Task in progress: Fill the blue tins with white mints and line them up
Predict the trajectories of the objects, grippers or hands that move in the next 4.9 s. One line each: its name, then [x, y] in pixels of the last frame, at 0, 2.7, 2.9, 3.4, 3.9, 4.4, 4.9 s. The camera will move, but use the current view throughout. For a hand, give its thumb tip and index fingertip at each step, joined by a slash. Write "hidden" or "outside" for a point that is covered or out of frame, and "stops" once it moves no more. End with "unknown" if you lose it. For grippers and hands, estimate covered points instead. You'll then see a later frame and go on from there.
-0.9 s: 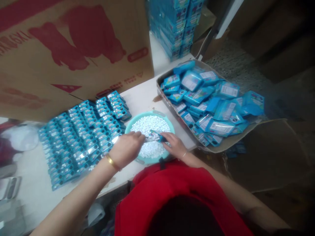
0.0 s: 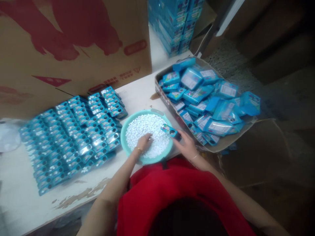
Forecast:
blue mint tin: hidden [202, 121] [182, 144] [174, 139] [158, 139] [165, 136] [170, 134]
narrow metal scoop: [151, 138] [144, 147] [150, 144] [150, 141] [148, 143] [137, 140] [147, 136]
left hand: [153, 139]/[153, 137] [142, 153]/[144, 151] [150, 147]/[151, 144] [144, 145]/[145, 141] [142, 147]/[144, 149] [131, 144]/[133, 143] [148, 139]/[148, 135]
right hand: [175, 139]/[174, 130] [199, 128]/[204, 119] [181, 141]/[183, 136] [175, 145]/[176, 138] [165, 145]/[159, 136] [168, 141]/[167, 133] [171, 141]/[172, 133]

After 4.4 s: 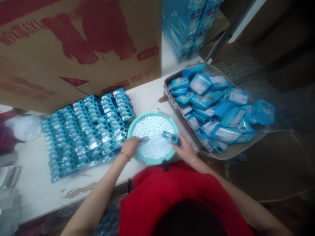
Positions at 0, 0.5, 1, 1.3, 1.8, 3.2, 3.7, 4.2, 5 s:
narrow metal scoop: [143, 140] [153, 137] [155, 140] [160, 139] [156, 139] [156, 140] [153, 141] [155, 137] [151, 143]
left hand: [137, 143]/[139, 143] [154, 140]/[154, 136] [150, 144]/[150, 143] [149, 143]/[151, 143] [156, 142]/[157, 139] [156, 142]/[157, 140] [145, 145]/[147, 142] [146, 142]/[147, 142] [144, 146]/[145, 142]
right hand: [173, 143]/[173, 135] [176, 143]/[178, 136] [171, 143]/[166, 135] [171, 144]/[167, 135] [175, 142]/[177, 135] [177, 142]/[177, 133] [173, 142]/[170, 133] [171, 143]/[167, 135] [174, 140]/[174, 132]

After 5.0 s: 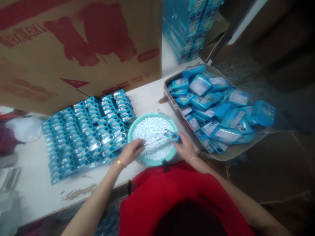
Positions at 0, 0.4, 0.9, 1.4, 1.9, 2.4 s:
blue mint tin: [172, 136] [163, 141] [156, 141] [125, 121] [133, 122] [135, 122]
narrow metal scoop: [152, 144] [158, 143] [160, 133] [124, 114] [131, 117] [142, 146]
left hand: [145, 147]/[146, 143] [149, 148]/[150, 149] [154, 146]/[155, 134] [126, 121]/[121, 119] [134, 122]/[129, 120] [148, 148]/[143, 152]
right hand: [175, 142]/[175, 133] [169, 145]/[164, 137] [159, 146]/[157, 136] [178, 137]/[178, 138] [200, 145]/[202, 145] [216, 138]/[225, 125]

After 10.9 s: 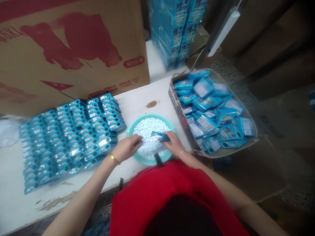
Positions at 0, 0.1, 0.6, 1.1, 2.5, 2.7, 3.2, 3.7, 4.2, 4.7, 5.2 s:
blue mint tin: [160, 136] [159, 137] [162, 138] [172, 130] [170, 130] [171, 130] [160, 136] [168, 133] [171, 130] [161, 137] [169, 133]
narrow metal scoop: [148, 140] [148, 140] [149, 135] [151, 139] [152, 139] [154, 140] [152, 137] [144, 138] [154, 140] [155, 138] [149, 142]
left hand: [142, 144]/[143, 141] [143, 143]/[143, 141] [140, 140]/[140, 140] [152, 141]/[153, 139] [153, 142]/[153, 141] [151, 143]/[150, 141] [148, 141]/[146, 142] [141, 140]/[141, 140] [147, 141]/[147, 139] [150, 141]/[148, 142] [147, 144]/[147, 144]
right hand: [163, 141]/[161, 135] [162, 142]/[160, 135] [164, 142]/[163, 136] [171, 136]/[176, 130] [170, 137]/[174, 131] [171, 136]/[175, 130] [165, 141]/[162, 134] [169, 138]/[171, 132] [171, 136]/[175, 130] [164, 141]/[162, 135] [169, 138]/[172, 133]

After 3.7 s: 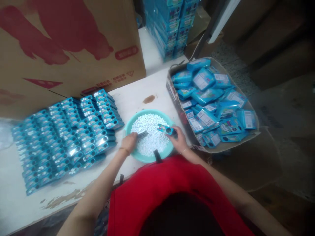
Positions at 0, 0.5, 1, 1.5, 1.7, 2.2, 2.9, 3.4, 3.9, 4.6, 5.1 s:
blue mint tin: [167, 130] [170, 127] [159, 134] [167, 130] [168, 128] [160, 134] [148, 144] [113, 131] stops
blue mint tin: hidden hidden hidden hidden hidden hidden hidden [203, 115] [193, 132] [181, 142] [167, 136]
narrow metal scoop: [142, 135] [152, 137] [153, 137] [147, 139] [152, 139] [148, 139] [152, 137] [112, 126] [133, 133] [156, 140] [153, 139]
left hand: [140, 138]/[139, 138] [145, 139]/[145, 137] [147, 140]/[146, 141] [146, 141]/[146, 141] [153, 141]/[152, 140] [143, 142]/[143, 140] [144, 148]/[142, 141] [112, 132]/[110, 131] [126, 140]/[126, 137] [154, 141]/[153, 140] [147, 144]/[148, 140]
right hand: [168, 135]/[170, 129] [170, 133]/[174, 127] [163, 138]/[161, 132] [168, 135]/[170, 129] [169, 134]/[172, 127] [165, 138]/[163, 132] [150, 147]/[149, 137] [199, 117]/[207, 110] [195, 130]/[196, 123] [190, 133]/[184, 136] [179, 128]/[172, 131]

